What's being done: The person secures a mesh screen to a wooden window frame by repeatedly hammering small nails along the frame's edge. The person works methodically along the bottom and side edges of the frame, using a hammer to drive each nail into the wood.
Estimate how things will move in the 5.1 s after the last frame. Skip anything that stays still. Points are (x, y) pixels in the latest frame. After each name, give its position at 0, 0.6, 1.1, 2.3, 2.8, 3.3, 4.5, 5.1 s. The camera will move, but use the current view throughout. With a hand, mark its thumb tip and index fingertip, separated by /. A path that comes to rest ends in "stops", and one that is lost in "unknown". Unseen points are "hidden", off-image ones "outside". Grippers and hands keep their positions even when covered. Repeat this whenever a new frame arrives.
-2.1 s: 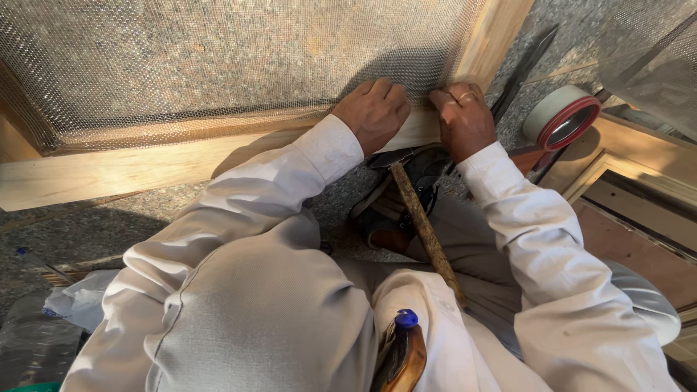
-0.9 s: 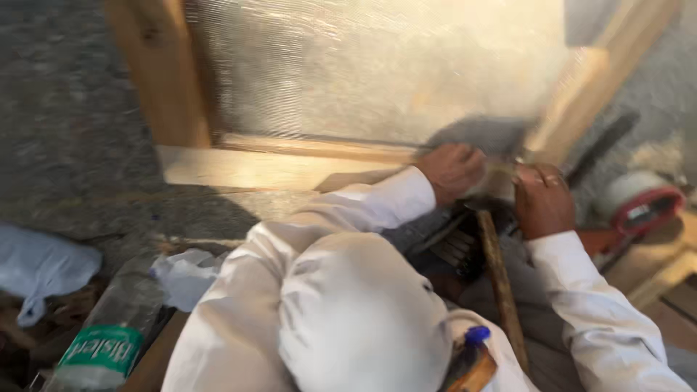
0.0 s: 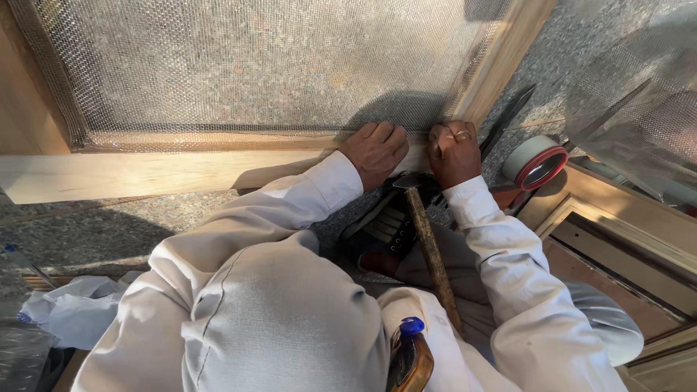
wooden-handled hammer: (430, 248) (430, 248) (430, 248) (507, 198) (477, 191) (503, 182) (444, 248) (444, 248)
right hand: (432, 133)/(433, 131) (425, 140)/(427, 136) (430, 139)/(431, 136) (497, 272)/(499, 239) (500, 242)/(508, 196) (529, 261)/(531, 214) (437, 137)/(435, 136) (438, 138)/(438, 134)

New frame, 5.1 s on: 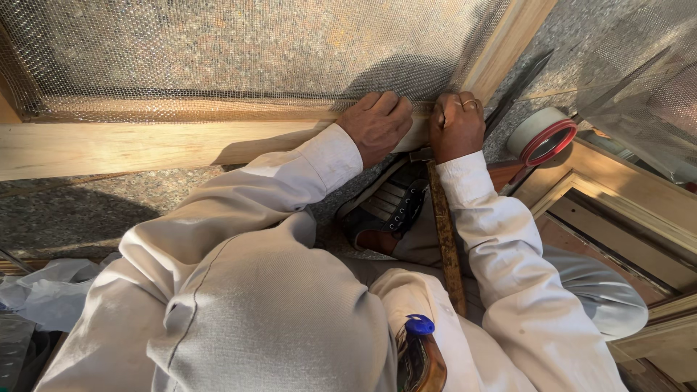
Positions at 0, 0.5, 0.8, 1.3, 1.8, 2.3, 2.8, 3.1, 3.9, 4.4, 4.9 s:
wooden-handled hammer: (445, 226) (445, 226) (445, 226) (483, 210) (494, 163) (517, 158) (594, 106) (499, 156) (476, 171) (532, 141) (464, 207)
left hand: (395, 130)/(398, 119) (391, 130)/(399, 116) (395, 128)/(400, 117) (393, 133)/(395, 124) (390, 132)/(396, 120) (390, 132)/(396, 120) (385, 133)/(392, 121) (385, 131)/(390, 118) (373, 138)/(399, 108) (377, 135)/(394, 113) (364, 127)/(390, 97)
right hand: (442, 109)/(442, 105) (445, 113)/(441, 109) (457, 116)/(458, 100) (489, 263)/(503, 219) (512, 222)/(514, 181) (536, 219)/(541, 174) (579, 207)/(603, 151) (510, 220)/(515, 169) (473, 232)/(478, 200) (496, 222)/(525, 173) (460, 259)/(468, 222)

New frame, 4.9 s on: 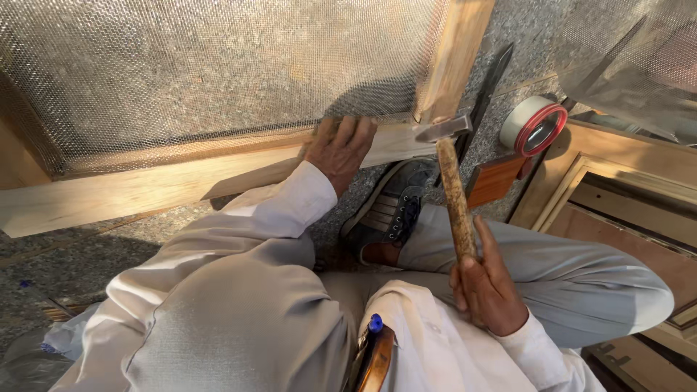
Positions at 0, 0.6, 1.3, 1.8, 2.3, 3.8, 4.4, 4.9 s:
wooden-handled hammer: (456, 205) (389, 240) (403, 247) (403, 247) (403, 247) (403, 247) (403, 247) (442, 226)
left hand: (354, 147)/(371, 116) (351, 124)/(359, 98) (351, 119)/(360, 108) (360, 127)/(362, 118) (362, 133)/(365, 119) (384, 125)/(381, 122) (390, 124)/(387, 124) (395, 123)/(392, 121)
right hand: (469, 259)/(473, 222) (395, 253)/(393, 230) (395, 206)/(385, 198) unknown

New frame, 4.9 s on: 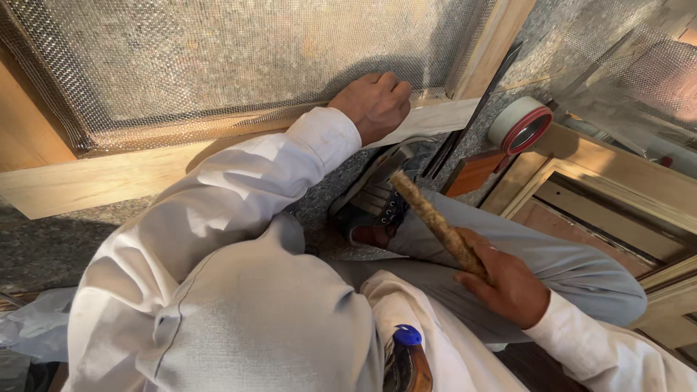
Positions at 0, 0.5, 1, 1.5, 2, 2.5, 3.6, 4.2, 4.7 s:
wooden-handled hammer: (436, 222) (410, 226) (410, 226) (410, 226) (410, 226) (436, 219) (536, 106) (493, 143) (483, 147)
right hand: (457, 275)/(454, 224) (434, 151)/(432, 140) (426, 94)/(432, 93) (432, 92)/(433, 91) (434, 97)/(431, 89) (455, 268)/(451, 224) (533, 184)/(543, 139) (520, 196)/(523, 154) (510, 207)/(510, 171)

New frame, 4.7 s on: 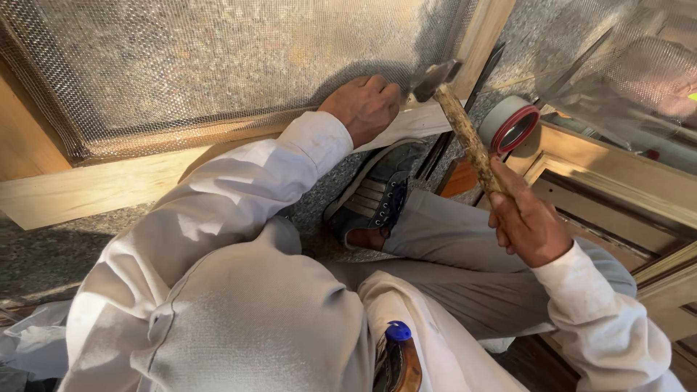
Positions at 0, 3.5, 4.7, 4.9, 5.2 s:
wooden-handled hammer: (472, 147) (415, 217) stops
left hand: (384, 109)/(385, 103) (358, 129)/(369, 109) stops
right hand: (502, 205)/(500, 170) outside (403, 95)/(390, 65) (397, 96)/(389, 68) (398, 95)/(397, 63)

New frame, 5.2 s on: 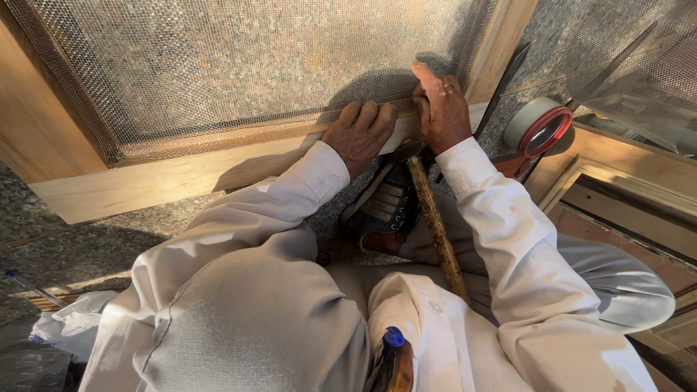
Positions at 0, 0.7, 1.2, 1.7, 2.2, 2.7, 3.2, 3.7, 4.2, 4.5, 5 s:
wooden-handled hammer: (437, 221) (437, 221) (512, 206) (531, 158) (446, 229) (446, 229) (446, 229) (446, 229) (450, 230) (523, 152) (501, 160)
right hand: (419, 97)/(416, 66) (423, 106)/(417, 95) (511, 236)/(500, 187) (562, 223)/(554, 173) (444, 134)/(443, 120) (422, 110)/(421, 102) (423, 107)/(422, 102) (424, 111)/(421, 103) (451, 246)/(452, 209) (521, 228)/(526, 172) (537, 210)/(527, 164)

